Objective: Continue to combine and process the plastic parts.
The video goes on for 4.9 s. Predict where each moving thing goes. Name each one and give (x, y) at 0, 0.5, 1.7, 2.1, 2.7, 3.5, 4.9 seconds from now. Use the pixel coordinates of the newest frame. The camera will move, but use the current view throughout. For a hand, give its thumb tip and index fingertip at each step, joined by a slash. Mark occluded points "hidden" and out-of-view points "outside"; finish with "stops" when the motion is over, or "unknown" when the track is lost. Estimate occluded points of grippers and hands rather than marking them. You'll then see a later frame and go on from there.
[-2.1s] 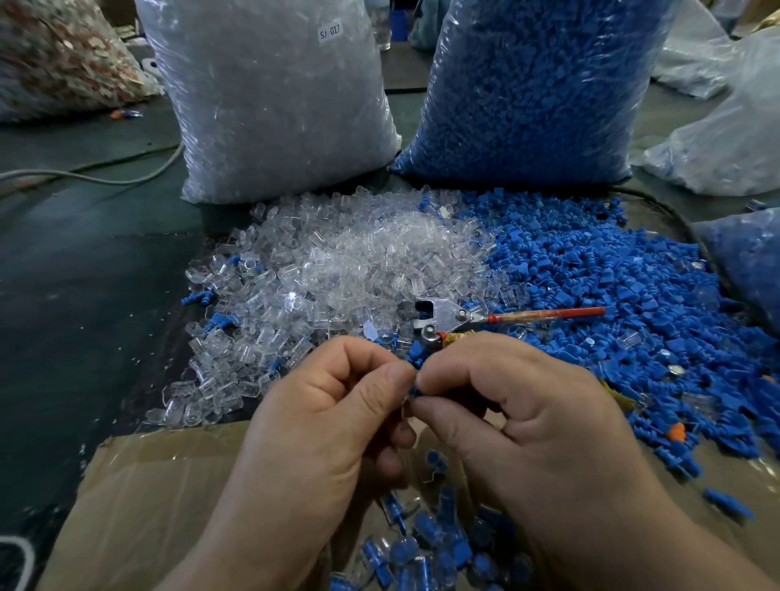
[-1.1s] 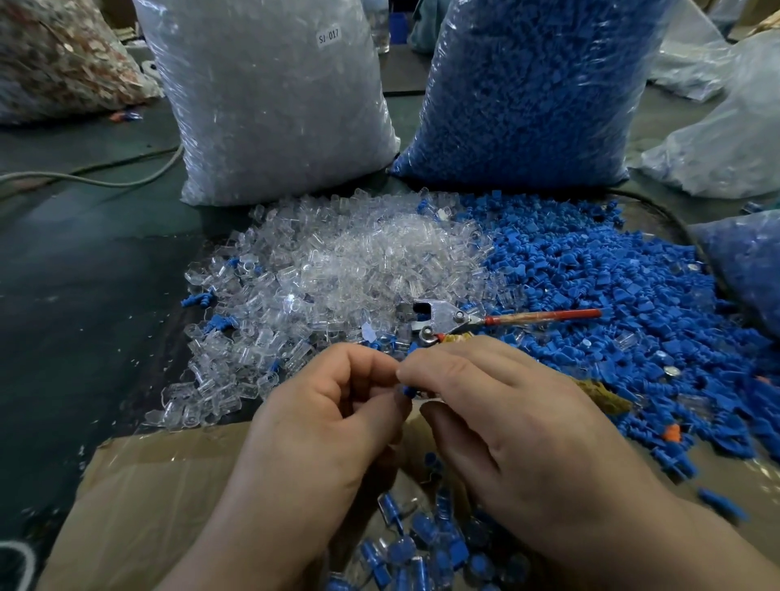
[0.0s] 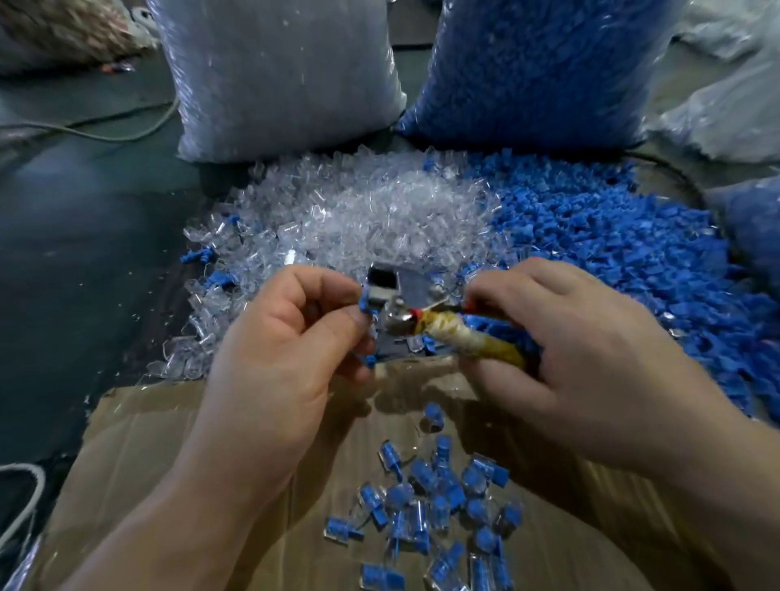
pliers with red and yellow handles: (448, 317) (455, 320) (480, 287) stops
blue plastic insert with clear cap: (364, 302) (372, 297) (431, 332) (445, 355) (423, 445) stops
left hand: (368, 315)/(367, 303) (361, 325)/(368, 303) (422, 321)/(428, 317) (441, 366)/(444, 352) (419, 395)/(405, 381) (401, 353)/(404, 345) (402, 320)/(399, 316)
right hand: (465, 362)/(451, 299) (462, 372)/(442, 306) (442, 334)/(449, 347) (447, 356)/(459, 395) (420, 411)/(442, 411) (399, 350)/(406, 348) (446, 312)/(430, 302)

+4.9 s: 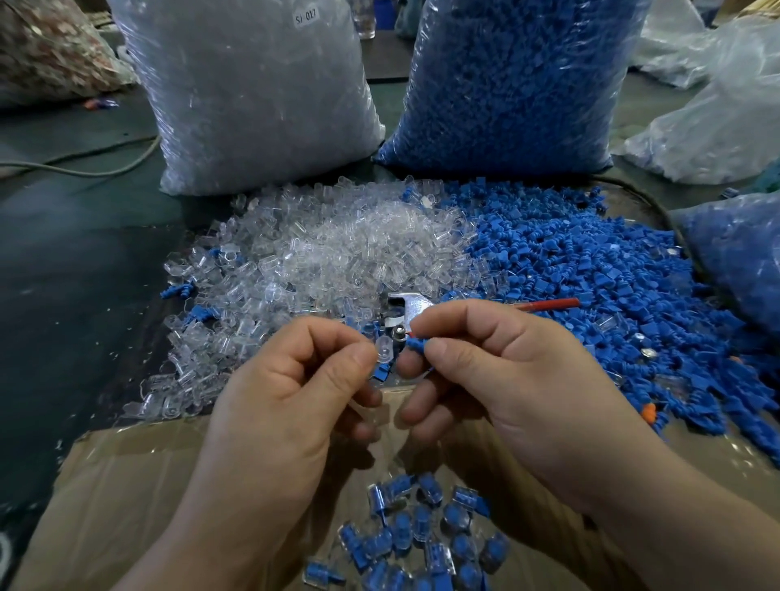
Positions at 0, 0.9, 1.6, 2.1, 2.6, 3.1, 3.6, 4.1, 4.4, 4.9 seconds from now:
pliers with red and yellow handles: (427, 307) (427, 307) (427, 307) (450, 328) (453, 316) (435, 348) (442, 357) (457, 326) (463, 320) (455, 322)
clear plastic cap: (384, 349) (392, 371) (391, 374) (372, 368) (363, 359) (352, 344) (357, 343) (368, 370) (381, 376) (394, 370)
small blue plastic insert: (416, 345) (399, 368) (398, 373) (380, 369) (369, 360) (356, 343) (359, 334) (375, 373) (388, 377) (399, 371)
left hand: (375, 359)/(375, 352) (391, 382)/(389, 365) (397, 389)/(399, 369) (386, 381)/(380, 373) (366, 372)/(365, 362) (355, 351)/(343, 339) (347, 366)/(350, 343) (361, 378)/(369, 365) (377, 380)/(384, 369) (386, 351)/(388, 346)
right hand: (422, 345)/(406, 336) (402, 377)/(398, 368) (403, 382)/(388, 373) (440, 353)/(437, 287) (457, 340)/(464, 302) (450, 393)/(439, 327) (441, 395)/(434, 349) (450, 357)/(462, 301) (440, 349)/(450, 298) (412, 363)/(427, 381)

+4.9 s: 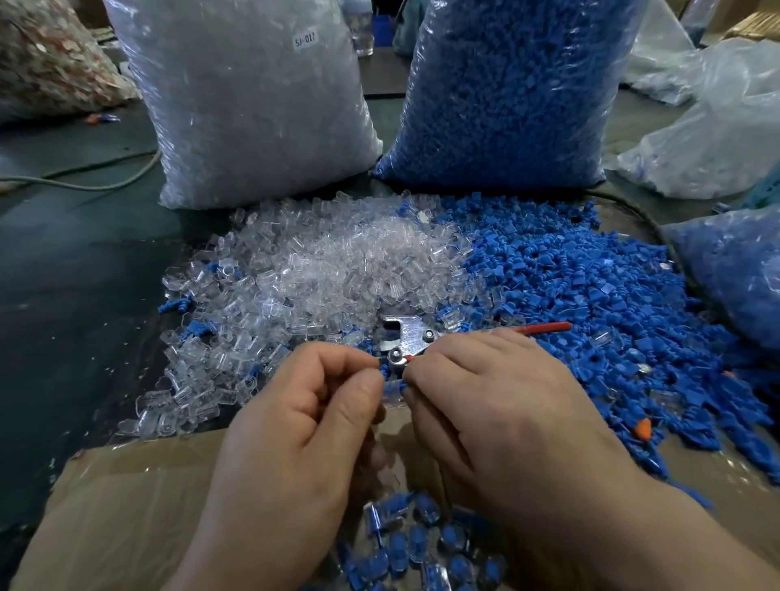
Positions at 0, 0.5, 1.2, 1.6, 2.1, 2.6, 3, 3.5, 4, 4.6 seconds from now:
pliers with red and yellow handles: (439, 338) (439, 338) (439, 338) (439, 338) (439, 338) (439, 338) (439, 338) (439, 338) (446, 350) (440, 354)
clear plastic cap: (389, 388) (407, 416) (394, 480) stops
small blue plastic insert: (394, 389) (414, 419) (403, 480) stops
clear plastic cap: hidden hidden hidden hidden (388, 395) (360, 364) (380, 379) (377, 392) (375, 388) (344, 360)
small blue plastic insert: hidden hidden hidden hidden hidden (415, 365) (388, 378) (398, 397) (382, 389) (351, 360)
left hand: (380, 371)/(383, 364) (412, 430)/(416, 398) (378, 408)/(368, 349) (382, 407)/(378, 390) (391, 414)/(393, 387) (378, 384)/(358, 361) (380, 395)/(387, 370) (398, 407)/(390, 382) (378, 399)/(390, 391) (339, 371)/(341, 353)
right hand: (406, 381)/(423, 398) (417, 405)/(448, 452) (381, 400)/(405, 366) (383, 396)/(410, 393) (391, 396)/(408, 398) (407, 368)/(417, 374) (400, 388)/(373, 368) (395, 402)/(378, 371) (445, 374)/(443, 304) (450, 393)/(441, 332)

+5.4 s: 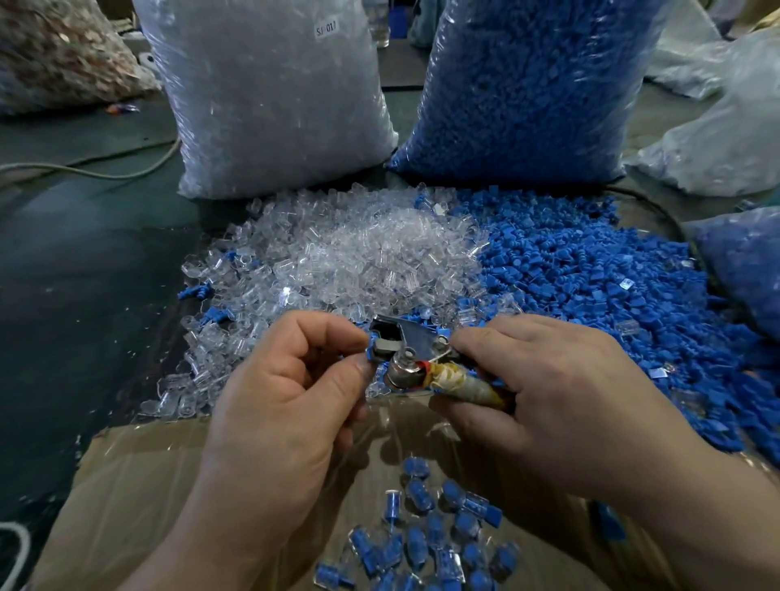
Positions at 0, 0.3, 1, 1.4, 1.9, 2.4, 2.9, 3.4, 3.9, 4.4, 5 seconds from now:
pliers with red and yellow handles: (456, 366) (468, 345) stops
clear plastic cap: (368, 353) (364, 363) (401, 377) (429, 401) (395, 424) (398, 464) stops
small blue plastic insert: (372, 345) (370, 363) (407, 377) (431, 405) (401, 428) (402, 471) stops
clear plastic cap: hidden hidden hidden hidden hidden hidden hidden (377, 389) (384, 383) (378, 379) (401, 362)
left hand: (367, 365)/(368, 344) (360, 367)/(367, 350) (394, 343)/(402, 354) (427, 426)/(424, 394) (398, 429)/(417, 401) (411, 419)/(410, 402) (392, 392)/(355, 337) (399, 396)/(386, 373) (385, 385)/(387, 379) (373, 377)/(379, 373) (408, 390)/(394, 378)
right hand: (447, 403)/(450, 368) (444, 379)/(456, 319) (419, 389)/(426, 382) (426, 378)/(453, 429) (494, 432)/(524, 409) (540, 365)/(559, 372) outside/(602, 449) (521, 426)/(540, 431) (530, 450)/(510, 431) (471, 377)/(473, 365) (476, 325)/(452, 312)

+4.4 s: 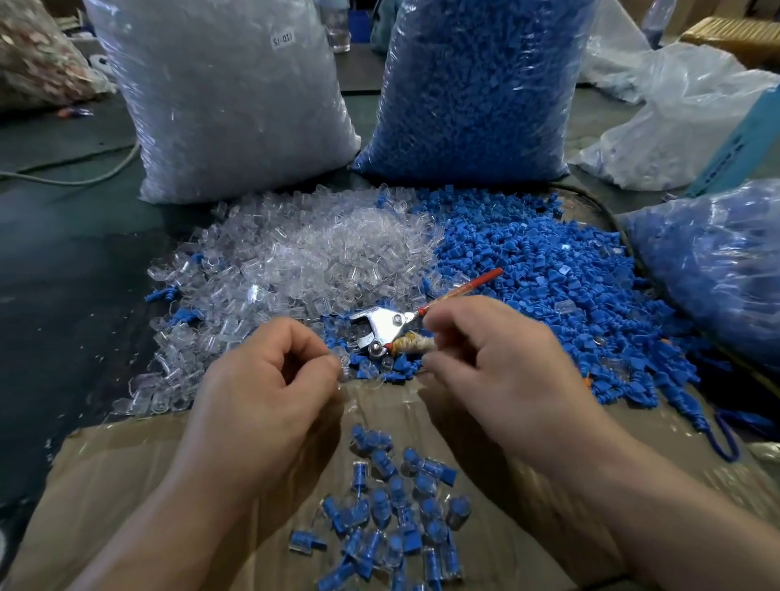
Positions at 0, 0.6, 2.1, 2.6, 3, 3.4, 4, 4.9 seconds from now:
pliers with red and yellow handles: (417, 327) (417, 327) (417, 327) (417, 327) (419, 328) (417, 318) (420, 331) (423, 352)
clear plastic cap: (340, 362) (358, 344) (364, 358) (364, 363) (338, 347) (338, 348) (334, 339) (347, 353)
small blue plastic insert: hidden (426, 316) (369, 355) (368, 362) (347, 344) (346, 345) (337, 334) (349, 349)
left hand: (336, 361)/(340, 356) (364, 367)/(353, 358) (367, 373)/(370, 351) (390, 378)/(362, 351) (349, 355)/(344, 340) (348, 356)/(342, 335) (335, 356)/(337, 333) (343, 372)/(348, 343)
right hand: (424, 355)/(423, 344) (424, 308)/(403, 298) (377, 357)/(357, 351) (381, 362)/(353, 338) (433, 351)/(402, 275) (432, 348)/(421, 305) (423, 369)/(417, 318) (415, 384)/(414, 355)

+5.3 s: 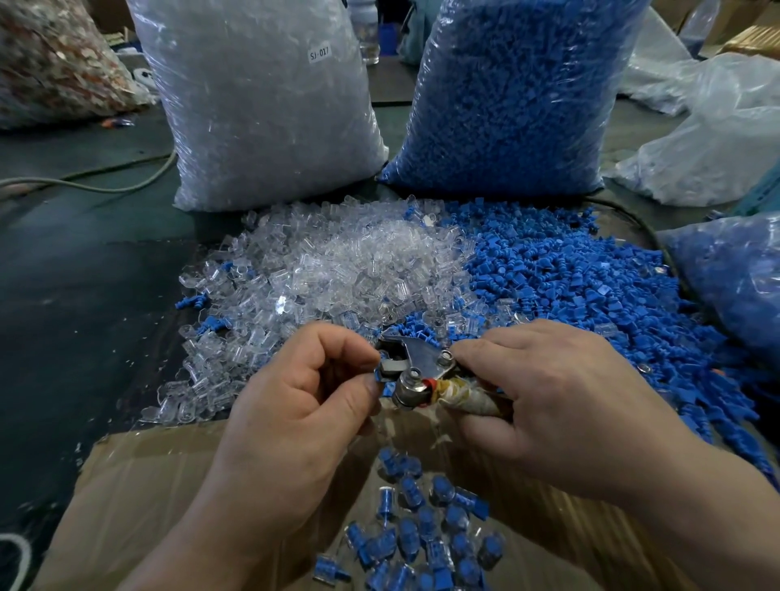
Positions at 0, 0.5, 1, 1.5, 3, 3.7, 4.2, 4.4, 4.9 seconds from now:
pliers with red and yellow handles: (459, 378) (459, 376) (465, 380) (465, 379) (467, 381) (467, 381) (470, 388) (471, 392) (465, 356)
small blue plastic insert: (379, 370) (382, 370) (388, 372) (388, 364) (390, 367) (392, 363) (399, 364) (399, 365) (384, 381)
left hand: (384, 375)/(379, 364) (377, 391)/(377, 357) (380, 390)/(387, 364) (379, 388)/(386, 362) (387, 387)/(388, 360) (376, 385)/(388, 359) (380, 388)/(394, 360) (380, 388)/(390, 361) (367, 379)/(378, 369)
right hand: (448, 409)/(454, 386) (453, 410)/(444, 363) (457, 413)/(460, 388) (454, 411)/(457, 391) (453, 417)/(451, 376) (455, 416)/(457, 383) (452, 429)/(478, 411) (457, 427)/(487, 417) (446, 392)/(466, 338)

